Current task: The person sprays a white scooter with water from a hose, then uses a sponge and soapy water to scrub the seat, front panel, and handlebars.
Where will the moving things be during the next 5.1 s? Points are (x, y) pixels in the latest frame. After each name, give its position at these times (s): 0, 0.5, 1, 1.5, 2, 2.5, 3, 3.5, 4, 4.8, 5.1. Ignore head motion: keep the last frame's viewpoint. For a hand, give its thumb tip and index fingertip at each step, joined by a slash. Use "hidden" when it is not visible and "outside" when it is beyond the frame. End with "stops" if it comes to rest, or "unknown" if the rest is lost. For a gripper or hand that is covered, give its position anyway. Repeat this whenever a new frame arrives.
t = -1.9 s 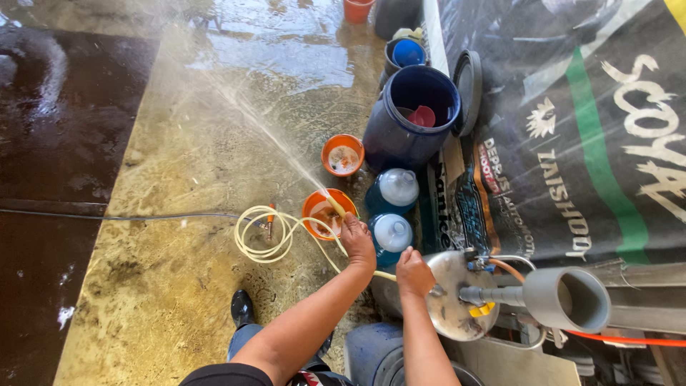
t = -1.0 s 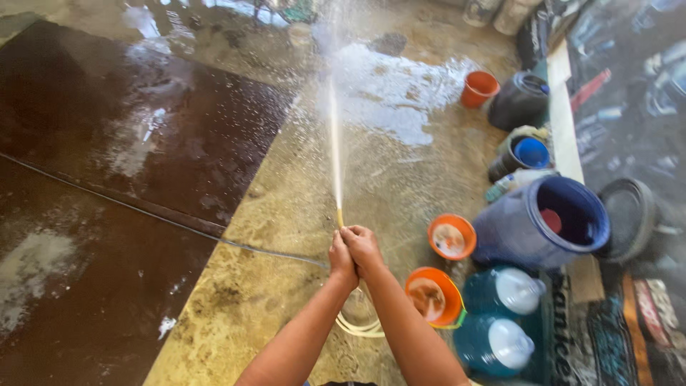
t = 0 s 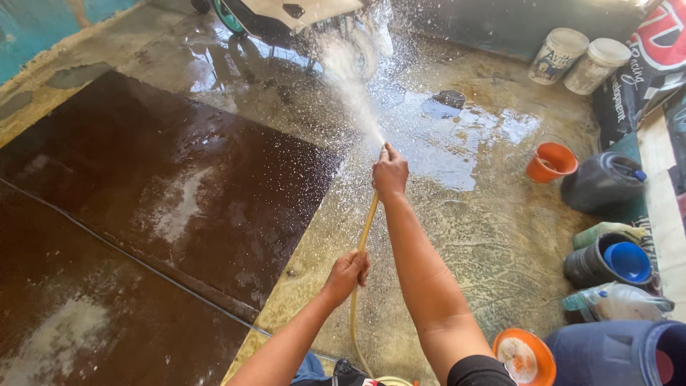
yellow hose: (363, 236) (345, 167) (327, 101) (321, 81) (293, 49) (260, 36) (291, 52) (230, 16) (191, 6) (272, 13) (250, 34)
left hand: (363, 253)/(365, 267) (327, 216)/(327, 220) (292, 46)/(298, 56) outside/(307, 10) outside/(268, 3) outside outside outside outside outside outside
right hand: (384, 152)/(386, 143) (402, 70)/(404, 67) (389, 75)/(390, 73) (384, 69)/(387, 68) (368, 18)/(372, 18) (335, 26)/(337, 26) (364, 63)/(365, 62) (307, 16)/(308, 14) (255, 0)/(256, 2) (340, 5)/(344, 4) (299, 34)/(301, 34)

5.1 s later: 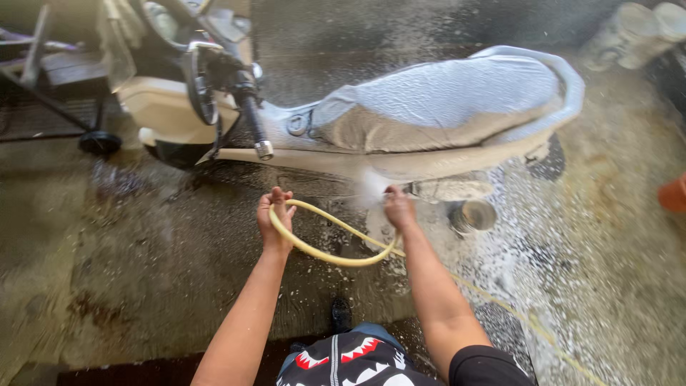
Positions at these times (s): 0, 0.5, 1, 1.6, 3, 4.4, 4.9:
yellow hose: (338, 261) (256, 299) (219, 313) (167, 325) (45, 291) (71, 156) (110, 115)
left hand: (276, 190)/(283, 199) (146, 244)/(175, 248) (137, 245)/(170, 250) (46, 288)/(84, 287) outside (90, 125)/(99, 139) (121, 131)/(125, 136)
right hand: (388, 195)/(386, 191) (298, 178)/(291, 172) (229, 138)/(227, 133) (179, 177)/(172, 169) (139, 214)/(143, 209) (99, 76)/(103, 73) (118, 43)/(126, 40)

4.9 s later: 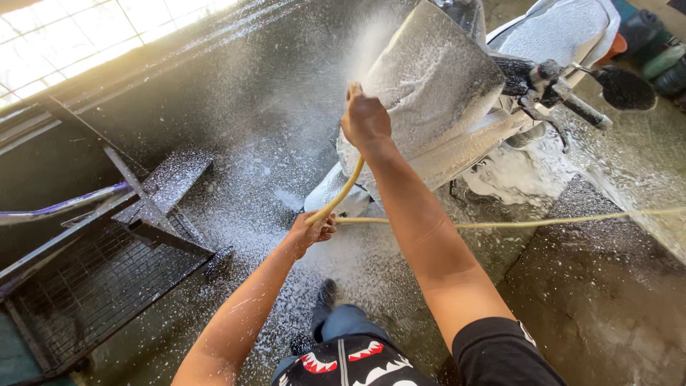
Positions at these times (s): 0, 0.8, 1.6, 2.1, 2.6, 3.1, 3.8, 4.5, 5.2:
yellow hose: (338, 199) (260, 187) (277, 151) (335, 150) (286, 172) (258, 247) (368, 320) (443, 273) (554, 232)
left hand: (330, 214)/(334, 217) (264, 205)/(260, 217) (282, 172)/(276, 191) (297, 186)/(303, 198) (262, 199)/(270, 209) (250, 262)/(257, 266) (321, 334)/(326, 331) (434, 290)/(424, 289) (554, 247)/(529, 251)
right hand: (350, 111)/(352, 103) (281, 130)/(283, 131) (316, 79)/(325, 77) (390, 67)/(396, 74) (321, 112)/(328, 115) (268, 201)/(276, 195) (330, 251)/(334, 250) (456, 215)/(457, 215) (565, 181)/(561, 182)

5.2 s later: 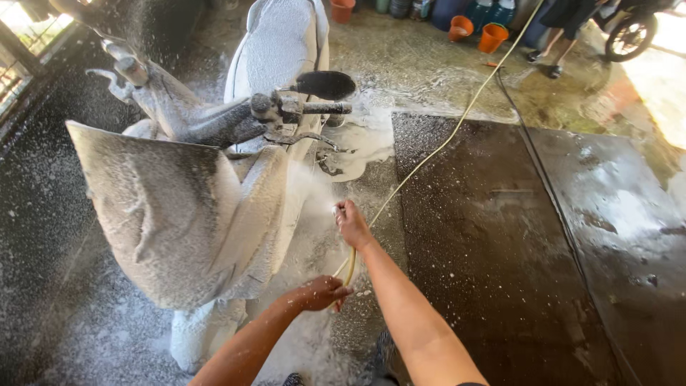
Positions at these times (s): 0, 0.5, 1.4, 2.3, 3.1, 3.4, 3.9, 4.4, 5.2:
yellow hose: (350, 268) (377, 193) (409, 137) (395, 61) (343, 5) (328, 5) outside outside outside
left hand: (353, 289)/(339, 304) (339, 219)/(328, 219) (376, 149)/(364, 150) (364, 47)/(359, 55) outside/(306, 5) outside/(302, 2) outside/(292, 2) outside outside
right hand: (336, 210)/(335, 210) (387, 114)/(388, 113) (403, 68)/(398, 69) (399, 15)/(397, 19) outside outside outside outside outside

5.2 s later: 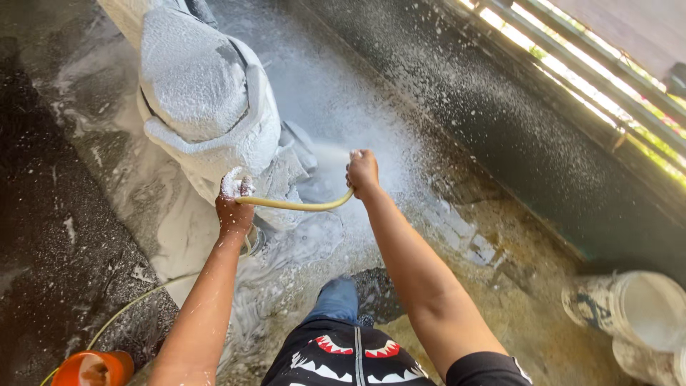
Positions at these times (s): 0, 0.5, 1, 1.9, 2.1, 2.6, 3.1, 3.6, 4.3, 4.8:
yellow hose: (300, 206) (310, 195) (305, 186) (288, 120) (277, 103) (243, 83) (222, 50) (221, 57) (232, 68) (215, 66)
left hand: (246, 180)/(239, 170) (262, 155)/(259, 148) (251, 168)/(244, 166) (284, 174)/(295, 197) (277, 151)/(290, 179) (255, 142)/(274, 168) (247, 121)/(270, 146) (247, 123)/(270, 148) (250, 133)/(267, 151) (239, 128)/(263, 153)
right hand: (351, 150)/(350, 153) (338, 120)/(334, 126) (306, 98)/(302, 102) (275, 17)/(275, 16) (248, 2)/(249, 1) outside outside outside outside outside

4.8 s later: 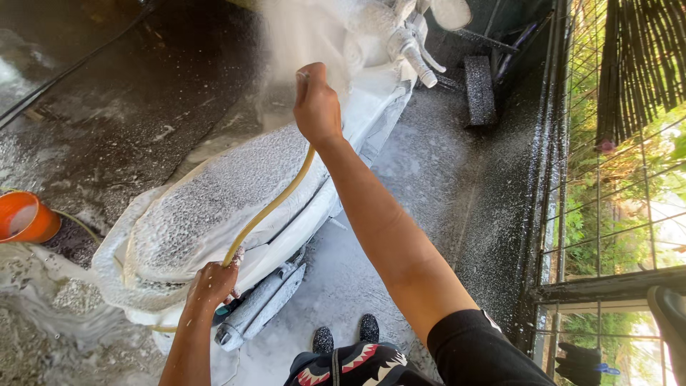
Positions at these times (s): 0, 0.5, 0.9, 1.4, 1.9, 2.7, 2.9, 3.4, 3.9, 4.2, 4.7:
yellow hose: (268, 209) (307, 228) (320, 227) (320, 236) (297, 293) outside outside outside outside (39, 385) (12, 353)
left hand: (241, 251)/(236, 282) (263, 263)/(254, 290) (272, 256)/(254, 266) (273, 242)/(250, 256) (253, 299)/(235, 284) outside outside outside outside outside outside
right hand: (300, 76)/(306, 73) (383, 145)/(386, 145) (395, 165)/(394, 167) (395, 199)/(395, 201) (378, 254)/(376, 253) (297, 333)/(297, 330) (290, 340)/(293, 339) (260, 357)/(266, 357) (198, 343)/(206, 341) (175, 339)/(183, 338) (159, 332)/(165, 333)

